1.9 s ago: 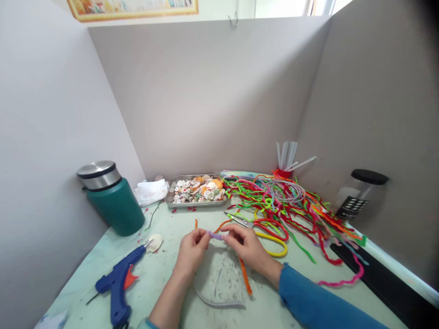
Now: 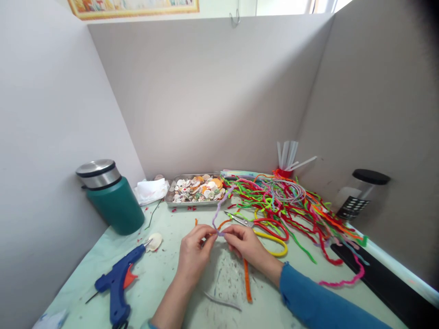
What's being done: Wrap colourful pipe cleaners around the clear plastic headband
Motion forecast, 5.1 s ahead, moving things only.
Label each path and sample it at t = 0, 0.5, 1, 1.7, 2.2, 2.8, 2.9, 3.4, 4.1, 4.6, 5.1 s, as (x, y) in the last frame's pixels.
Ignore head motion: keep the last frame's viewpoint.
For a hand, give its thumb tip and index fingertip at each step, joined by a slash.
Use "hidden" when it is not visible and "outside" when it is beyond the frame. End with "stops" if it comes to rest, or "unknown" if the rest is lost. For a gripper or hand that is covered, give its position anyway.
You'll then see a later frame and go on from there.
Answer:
clear plastic headband with orange and pink wrapping: (221, 234) (222, 236) (222, 236) (218, 227) (220, 233) (220, 240) (220, 240) (220, 241) (219, 245) (219, 244) (220, 237)
lavender pipe cleaner: (215, 223) (218, 226) (218, 229) (214, 236) (219, 256) (218, 262) (218, 262) (222, 262) (205, 229) (211, 226) (217, 225)
left hand: (215, 234)/(219, 234) (217, 238)/(224, 235) (217, 236)/(221, 239) (210, 229)/(213, 232) (218, 233)/(220, 236) (220, 238)/(217, 237) (220, 239)/(217, 236) (217, 245)/(218, 242) (218, 237)/(215, 250) (218, 237)/(215, 252) (217, 237)/(220, 238)
right hand: (223, 235)/(221, 238) (224, 237)/(223, 241) (226, 234)/(222, 237) (223, 247)/(218, 249) (224, 240)/(224, 244) (222, 242)/(218, 241) (223, 241)/(218, 242) (224, 241)/(221, 243) (223, 244)/(221, 247) (222, 245)/(224, 250) (224, 239)/(226, 243)

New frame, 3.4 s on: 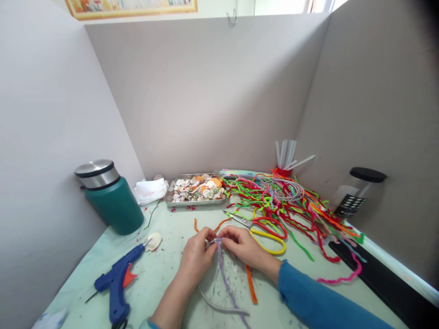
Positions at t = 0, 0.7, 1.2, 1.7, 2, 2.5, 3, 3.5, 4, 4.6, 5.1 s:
lavender pipe cleaner: (221, 260) (204, 228) (210, 225) (216, 224) (215, 221) (210, 222) (218, 233) (219, 238) (222, 242) (218, 241) (216, 241)
orange pipe cleaner: (215, 229) (215, 229) (215, 229) (215, 229) (215, 229) (215, 229) (215, 229) (215, 229) (215, 229) (220, 239) (221, 243)
left hand: (215, 244)/(217, 241) (217, 236)/(214, 248) (217, 236)/(214, 251) (216, 236)/(219, 237) (215, 240)/(224, 236) (214, 236)/(221, 235) (216, 235)/(221, 235) (218, 237)/(219, 234) (217, 242)/(219, 238) (212, 240)/(218, 240) (216, 236)/(216, 239)

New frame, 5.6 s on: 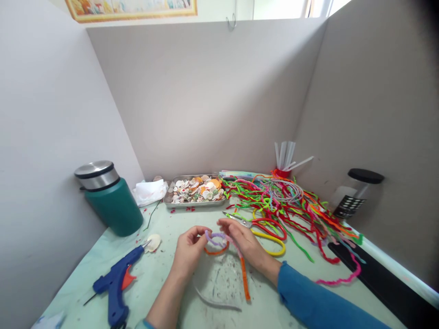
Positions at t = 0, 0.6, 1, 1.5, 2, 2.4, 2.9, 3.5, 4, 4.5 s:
clear plastic headband with orange and pink wrapping: (219, 235) (218, 241) (217, 239) (220, 235) (219, 230) (219, 229) (202, 219) (219, 239) (220, 241) (218, 243)
lavender pipe cleaner: (213, 239) (211, 251) (203, 236) (211, 228) (213, 230) (213, 233) (197, 232) (218, 245) (218, 250) (212, 256)
orange pipe cleaner: (217, 253) (216, 246) (213, 246) (217, 244) (213, 244) (216, 245) (208, 235) (216, 232) stops
left hand: (211, 232)/(211, 233) (215, 234)/(214, 239) (212, 230)/(210, 245) (215, 239)/(221, 231) (210, 232)/(215, 231) (211, 230)/(213, 229) (200, 227)/(203, 226) (218, 240)/(218, 246) (217, 247)/(219, 248) (220, 241)/(218, 251)
right hand: (228, 228)/(220, 223) (222, 242)/(216, 243) (223, 241)/(218, 242) (224, 236)/(221, 238) (232, 224)/(218, 231) (236, 219)/(224, 228) (228, 230)/(221, 226) (223, 241)/(219, 239) (224, 241)/(218, 241) (225, 243)/(219, 245)

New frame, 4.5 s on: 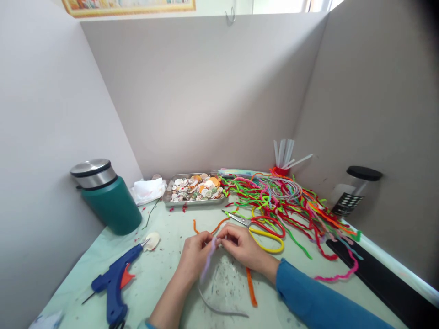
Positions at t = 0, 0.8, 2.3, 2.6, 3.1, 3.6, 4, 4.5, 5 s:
lavender pipe cleaner: (211, 254) (204, 231) (218, 236) (219, 241) (217, 243) (207, 241) (206, 232) (206, 230) (209, 226)
left hand: (219, 239)/(217, 249) (215, 231)/(219, 251) (216, 237)/(222, 236) (219, 237)/(221, 233) (214, 244)/(220, 238) (218, 238)/(219, 242) (218, 235)/(217, 247) (213, 230)/(214, 244) (213, 237)/(220, 232)

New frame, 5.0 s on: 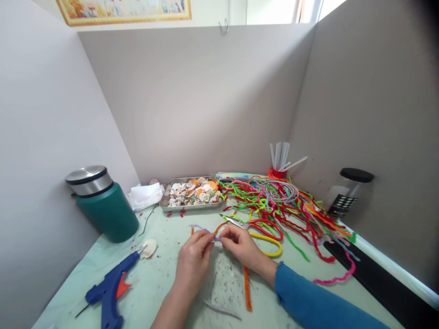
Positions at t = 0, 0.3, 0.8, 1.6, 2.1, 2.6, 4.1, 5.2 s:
lavender pipe cleaner: (207, 231) (218, 239) (211, 252) (216, 256) (216, 240) (211, 233) (214, 237) (215, 257)
left hand: (211, 243)/(218, 237) (212, 241)/(219, 238) (209, 239)/(214, 237) (211, 247)/(215, 242) (212, 242)/(215, 242) (213, 240)/(214, 247) (211, 241)/(218, 235) (213, 244)/(215, 244)
right hand: (221, 239)/(221, 241) (221, 239)/(221, 241) (227, 227)/(217, 226) (221, 238)/(218, 243) (221, 237)/(218, 241) (219, 241)/(218, 243) (221, 238)/(222, 241) (221, 237)/(220, 240)

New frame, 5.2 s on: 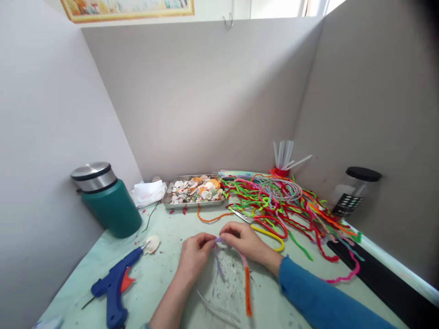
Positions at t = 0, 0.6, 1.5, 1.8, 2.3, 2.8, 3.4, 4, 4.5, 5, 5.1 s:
lavender pipe cleaner: (217, 254) (218, 252) (215, 234) (214, 234) (215, 233) (215, 233) (218, 235) (220, 237) (219, 246) (222, 251) (222, 251)
left hand: (216, 240)/(218, 241) (216, 247)/(218, 237) (218, 240)/(214, 248) (216, 238)/(212, 253) (214, 237)/(214, 240) (213, 241)/(221, 236) (216, 239)/(222, 235) (218, 238)/(222, 236) (218, 240)/(218, 233) (213, 247)/(216, 246) (214, 246)/(217, 246)
right hand: (224, 234)/(222, 237) (224, 239)/(218, 239) (224, 245)/(219, 247) (225, 245)/(219, 248) (224, 241)/(220, 243) (224, 240)/(221, 242) (225, 239)/(221, 240) (226, 237)/(223, 238) (224, 237)/(222, 239) (223, 240)/(220, 243) (223, 240)/(220, 243)

